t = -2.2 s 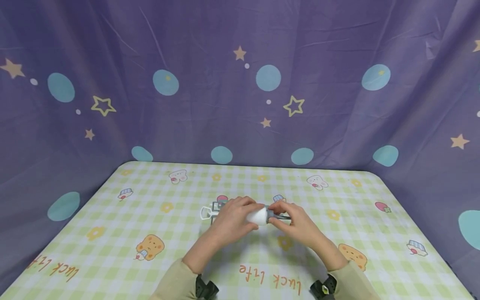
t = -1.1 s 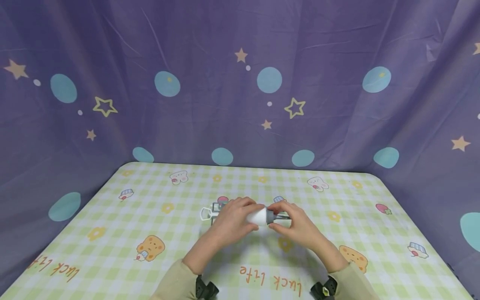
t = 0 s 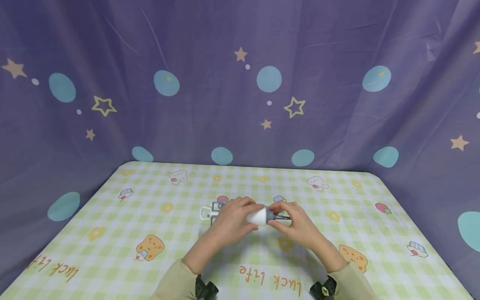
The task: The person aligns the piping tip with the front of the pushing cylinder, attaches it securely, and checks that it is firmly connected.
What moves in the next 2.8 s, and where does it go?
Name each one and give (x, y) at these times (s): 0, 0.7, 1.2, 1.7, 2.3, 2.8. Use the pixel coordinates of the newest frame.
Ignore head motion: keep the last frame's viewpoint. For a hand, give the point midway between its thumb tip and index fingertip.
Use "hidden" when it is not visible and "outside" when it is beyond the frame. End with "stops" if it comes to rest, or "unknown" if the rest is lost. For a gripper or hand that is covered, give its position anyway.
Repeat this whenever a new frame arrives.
white icing syringe with grey handles: (239, 215) (239, 215) (239, 216) (241, 221) (241, 231) (240, 234)
grey piping tip: (275, 217) (274, 216) (275, 216) (275, 222) (275, 232) (273, 235)
left hand: (256, 217) (256, 217) (257, 217) (257, 221) (258, 232) (256, 236)
right hand: (262, 217) (262, 217) (263, 217) (262, 222) (264, 233) (262, 236)

